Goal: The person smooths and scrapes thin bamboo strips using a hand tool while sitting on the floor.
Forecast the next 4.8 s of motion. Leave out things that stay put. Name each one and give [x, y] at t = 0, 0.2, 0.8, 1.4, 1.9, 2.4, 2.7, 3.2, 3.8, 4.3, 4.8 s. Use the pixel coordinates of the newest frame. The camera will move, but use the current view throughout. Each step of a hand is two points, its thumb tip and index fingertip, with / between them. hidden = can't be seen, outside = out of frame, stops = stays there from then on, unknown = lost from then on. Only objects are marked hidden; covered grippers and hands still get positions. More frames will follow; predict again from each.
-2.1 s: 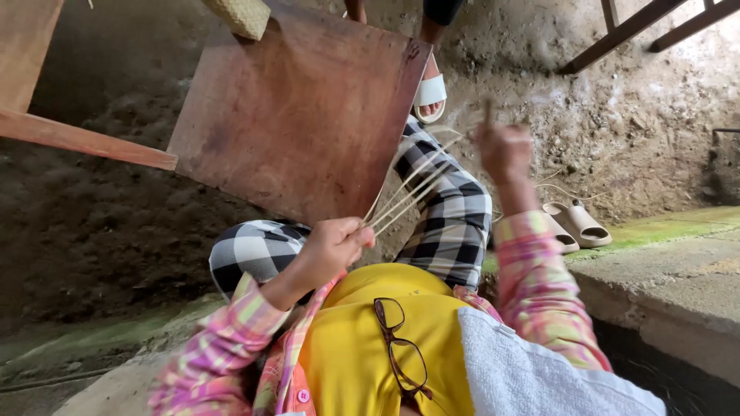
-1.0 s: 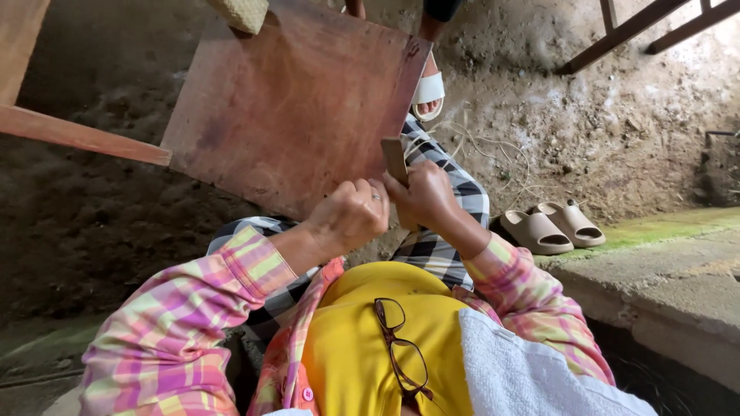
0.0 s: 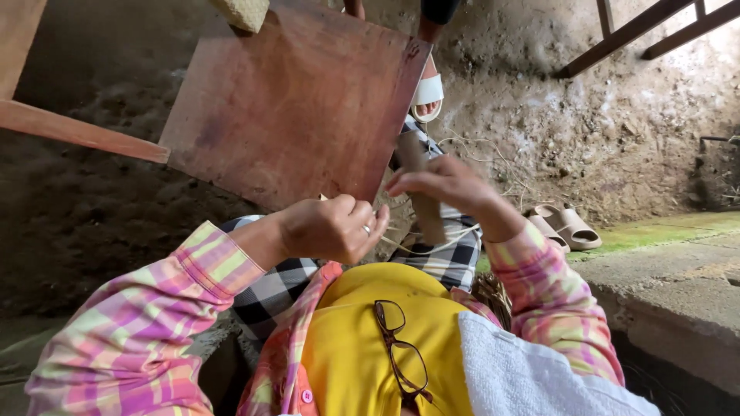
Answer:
bunch of thin bamboo strips: [393, 225] [383, 211] [390, 199] [385, 213] [396, 196] [390, 182] [383, 186] [390, 182] [383, 178] [381, 158] [358, 186]
flat brown scraping tool: [421, 188] [397, 198] [508, 139] [398, 201] [488, 143] [425, 197] [410, 177] [491, 158] [423, 160] [460, 156] [370, 175]
left hand: [369, 212]/[382, 208] [371, 214]/[382, 204] [320, 202]/[329, 192] [373, 220]/[377, 217] [330, 220]/[344, 202] [358, 190]/[372, 183] [357, 191]/[366, 182] [345, 180]/[356, 168] [342, 197]/[346, 186] [330, 193]/[332, 189] [351, 194]/[351, 197]
right hand: [405, 185]/[394, 199] [380, 193]/[390, 215] [502, 132]/[502, 149] [381, 199]/[394, 216] [477, 142]/[484, 157] [404, 188]/[402, 203] [383, 180]/[409, 196] [480, 140]/[462, 154] [416, 149]/[434, 159] [446, 152]/[439, 145] [353, 173]/[361, 171]

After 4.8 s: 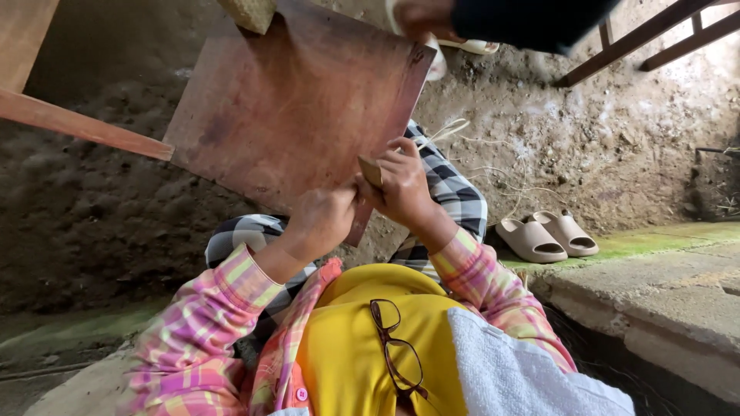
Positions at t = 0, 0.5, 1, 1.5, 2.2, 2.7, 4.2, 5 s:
bunch of thin bamboo strips: [361, 187] [390, 178] [371, 172] [372, 167] [361, 195] [381, 175] [369, 203] [348, 178]
flat brown scraping tool: [373, 177] [512, 114] [384, 180] [482, 114] [377, 161] [449, 160] [384, 187] [695, 78]
left hand: [354, 195]/[354, 198] [330, 220]/[321, 225] [353, 195]/[350, 202] [333, 214]/[328, 233] [359, 222]/[347, 232] [338, 217]/[328, 219] [351, 185]/[364, 177] [273, 215]/[279, 211]
right hand: [357, 174]/[364, 172] [503, 106]/[513, 124] [364, 183]/[366, 196] [474, 101]/[494, 75] [369, 160]/[383, 162] [442, 143]/[433, 132] [367, 173]/[373, 188] [698, 61]/[671, 84]

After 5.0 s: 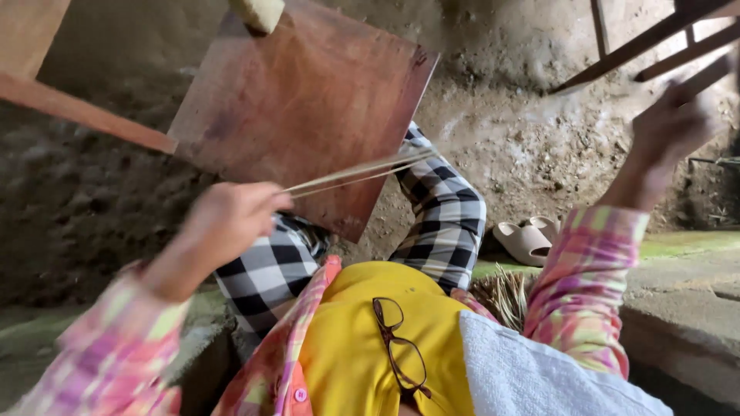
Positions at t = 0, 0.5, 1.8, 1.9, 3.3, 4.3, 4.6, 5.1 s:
bunch of thin bamboo strips: [353, 177] [369, 192] [374, 197] [392, 188] [404, 186] [370, 190] stops
flat brown scraping tool: [691, 88] [397, 149] [662, 72] [683, 66] [510, 141] [390, 181] [385, 173] [376, 182]
left hand: [278, 211]/[284, 208] [358, 206]/[351, 233] [332, 208]/[333, 229] [346, 199]/[345, 218] [353, 220]/[350, 230] [364, 207]/[353, 217] [358, 207]/[353, 207] [359, 204]/[366, 194]
right hand: [694, 71]/[668, 94] [383, 160]/[380, 170] outside/[731, 40] [667, 70]/[647, 61] [503, 126]/[503, 155] [376, 178]/[383, 183] [377, 183]/[392, 187] [361, 187]/[382, 195]

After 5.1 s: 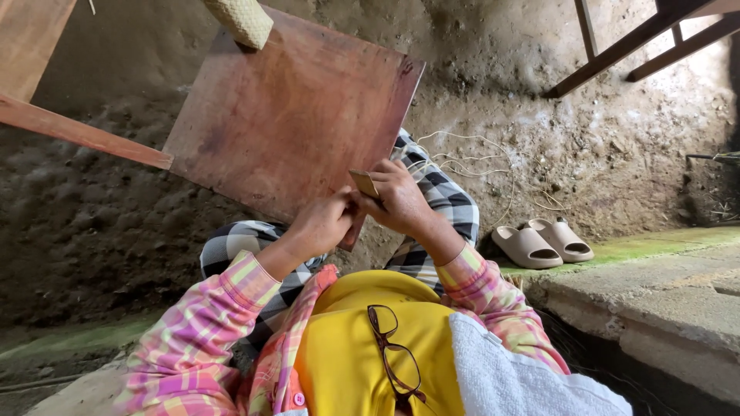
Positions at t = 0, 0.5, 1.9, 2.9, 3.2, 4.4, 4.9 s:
bunch of thin bamboo strips: [356, 199] [359, 204] [354, 212] [369, 217] [367, 212] [350, 196] [344, 198]
flat brown scraping tool: [367, 188] [368, 173] [366, 181] [397, 199] [383, 200] [489, 123] [391, 176]
left hand: [351, 211]/[358, 200] [354, 214]/[345, 218] [346, 233]/[354, 230] [345, 221]/[352, 227] [350, 229]/[354, 229] [281, 237]/[273, 248] [312, 227]/[298, 238]
right hand: [351, 194]/[373, 201] [360, 180]/[382, 188] [354, 193]/[385, 202] [375, 198]/[393, 217] [364, 200]/[386, 216] [477, 120]/[485, 137] [378, 173]/[370, 179]

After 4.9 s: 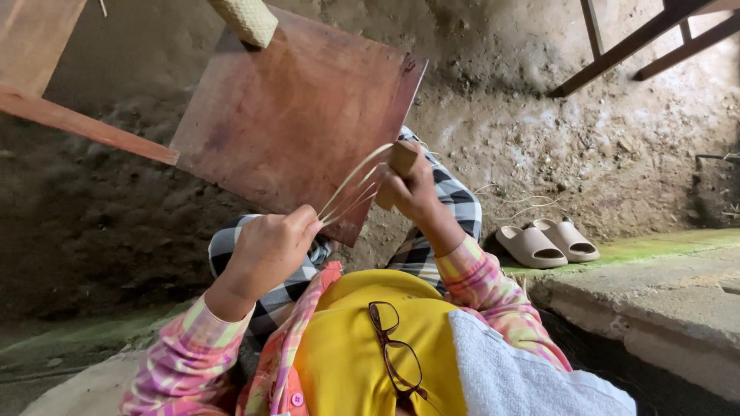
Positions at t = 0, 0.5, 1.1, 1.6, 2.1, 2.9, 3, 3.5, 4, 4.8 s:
bunch of thin bamboo strips: [349, 194] [345, 203] [374, 193] [355, 179] [351, 152] [322, 194] [329, 188] [339, 198] [337, 206] [353, 203]
flat brown scraping tool: [395, 173] [378, 187] [406, 173] [433, 95] [326, 172] [336, 120] [360, 101] [351, 144] [344, 192] [400, 155]
left hand: [317, 223]/[303, 233] [325, 224]/[316, 228] [351, 198]/[350, 198] [310, 217]/[305, 220] [274, 200]/[270, 209] [297, 239]/[289, 249] [276, 257]/[275, 263] [299, 210]/[304, 210] [324, 206]/[321, 215] [321, 223]/[325, 214]
right hand: [383, 170]/[375, 176] [360, 183]/[379, 196] [393, 168]/[385, 172] [424, 80]/[437, 105] [303, 177]/[293, 176] [328, 118]/[339, 119] [352, 96]/[359, 97] [328, 132]/[332, 157] [317, 192]/[334, 201] [375, 148]/[384, 157]

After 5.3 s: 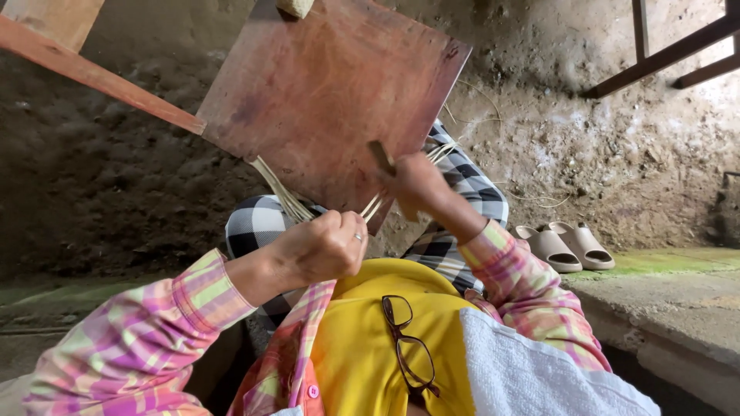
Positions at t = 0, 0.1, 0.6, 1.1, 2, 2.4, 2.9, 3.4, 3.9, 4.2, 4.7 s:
bunch of thin bamboo strips: [372, 208] [378, 200] [387, 190] [372, 203] [381, 189] [378, 174] [391, 187] [390, 184] [406, 182] [409, 181] [434, 174]
flat brown scraping tool: [392, 179] [408, 155] [454, 155] [389, 164] [398, 157] [575, 100] [406, 177] [570, 137] [427, 180] [434, 179] [560, 201]
left hand: [353, 228]/[353, 227] [351, 226]/[351, 223] [346, 207]/[346, 211] [346, 207]/[347, 219] [370, 185]/[366, 196] [341, 175]/[335, 182] [382, 198]/[373, 208] [355, 189]/[346, 195] [396, 196]/[397, 199] [400, 202]/[398, 207] [434, 194]/[423, 197]
right hand: [372, 183]/[398, 191] [391, 171]/[413, 183] [443, 144]/[421, 149] [371, 160]/[387, 177] [389, 165]/[407, 180] [551, 105]/[554, 127] [389, 165]/[391, 190] [545, 130]/[554, 179] [409, 173]/[414, 190] [419, 177]/[425, 192] [566, 173]/[548, 171]

